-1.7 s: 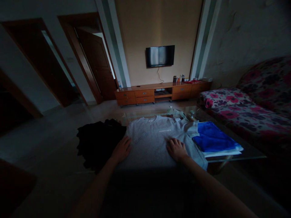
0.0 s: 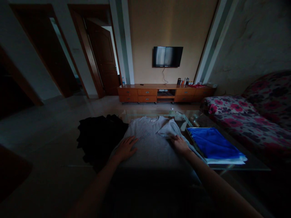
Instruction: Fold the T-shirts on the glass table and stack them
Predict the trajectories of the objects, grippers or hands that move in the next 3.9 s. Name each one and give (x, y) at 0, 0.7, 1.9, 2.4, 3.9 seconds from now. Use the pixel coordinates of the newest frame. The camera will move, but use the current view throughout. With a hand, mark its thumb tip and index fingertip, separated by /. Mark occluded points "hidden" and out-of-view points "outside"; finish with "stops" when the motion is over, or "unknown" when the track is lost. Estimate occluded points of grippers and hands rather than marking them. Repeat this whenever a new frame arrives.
left hand: (136, 148)/(138, 139) (136, 149)/(138, 139) (136, 149)/(138, 139) (136, 133)/(137, 131) (135, 127)/(132, 124)
right hand: (174, 143)/(170, 142) (171, 144)/(168, 144) (179, 140)/(177, 135) (172, 127)/(168, 123) (167, 127)/(170, 122)

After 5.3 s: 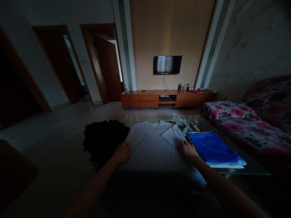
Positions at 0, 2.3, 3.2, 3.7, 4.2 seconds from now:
grey T-shirt: (153, 149) (156, 167) (156, 162) (157, 167) (157, 154)
left hand: (131, 149)/(131, 147) (106, 174)/(111, 161) (108, 166)/(110, 161) (71, 194)/(75, 192) (103, 150)/(102, 150)
right hand: (181, 146)/(181, 145) (216, 191)/(199, 167) (214, 167)/(211, 165) (247, 180)/(249, 178) (217, 149)/(218, 152)

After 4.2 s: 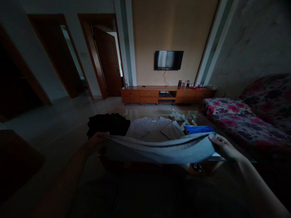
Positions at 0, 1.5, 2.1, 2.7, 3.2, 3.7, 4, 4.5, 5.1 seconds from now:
left hand: (109, 137)/(108, 137) (145, 129)/(144, 129) (144, 128)/(143, 129) (147, 142)/(146, 134) (148, 138)/(150, 133) (139, 144)/(139, 136) (130, 145)/(129, 137) (130, 136)/(130, 134) (130, 134)/(127, 129)
right hand: (209, 137)/(211, 140) (167, 130)/(168, 130) (168, 127)/(170, 127) (158, 137)/(161, 132) (154, 133)/(156, 129) (161, 143)/(162, 135) (174, 145)/(174, 136) (177, 137)/(178, 132) (178, 135)/(182, 131)

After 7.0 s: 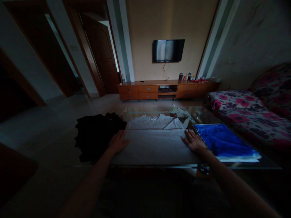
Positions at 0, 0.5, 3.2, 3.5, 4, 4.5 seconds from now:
grey T-shirt: (156, 141) (156, 141) (154, 143) (155, 139) (157, 148) (157, 147)
left hand: (128, 140)/(125, 132) (130, 143)/(131, 136) (133, 122)/(131, 118) (131, 118)/(131, 116) (118, 145)/(124, 142) (127, 152)/(138, 144)
right hand: (183, 138)/(186, 131) (178, 143)/(180, 135) (174, 120)/(175, 119) (176, 116)/(177, 114) (195, 141)/(191, 139) (182, 153)/(177, 147)

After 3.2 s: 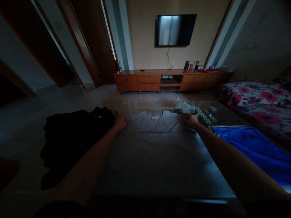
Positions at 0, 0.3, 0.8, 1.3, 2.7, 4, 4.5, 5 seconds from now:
grey T-shirt: (157, 150) (159, 147) (162, 162) (162, 161) (161, 157) stops
left hand: (128, 120)/(127, 115) (125, 117)/(126, 113) (101, 161)/(112, 156) (116, 171)/(134, 159) (152, 152)/(153, 139) (132, 146)/(129, 134) (129, 147)/(126, 132) (128, 146)/(122, 131)
right hand: (183, 119)/(184, 117) (189, 115)/(189, 113) (222, 157)/(213, 152) (204, 178)/(193, 165) (155, 148)/(157, 136) (176, 149)/(178, 135) (185, 145)/(189, 133) (189, 145)/(194, 133)

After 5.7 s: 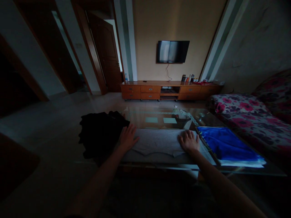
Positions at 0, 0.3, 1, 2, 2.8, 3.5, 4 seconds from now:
left hand: (140, 138)/(137, 127) (148, 146)/(148, 137) (156, 150)/(158, 141) (144, 132)/(143, 129) (135, 127)/(138, 124) (121, 126)/(125, 123) (130, 128)/(130, 127)
right hand: (179, 136)/(185, 132) (168, 142)/(172, 134) (160, 146)/(161, 137) (168, 136)/(173, 130) (172, 127)/(167, 125) (192, 129)/(187, 125) unknown

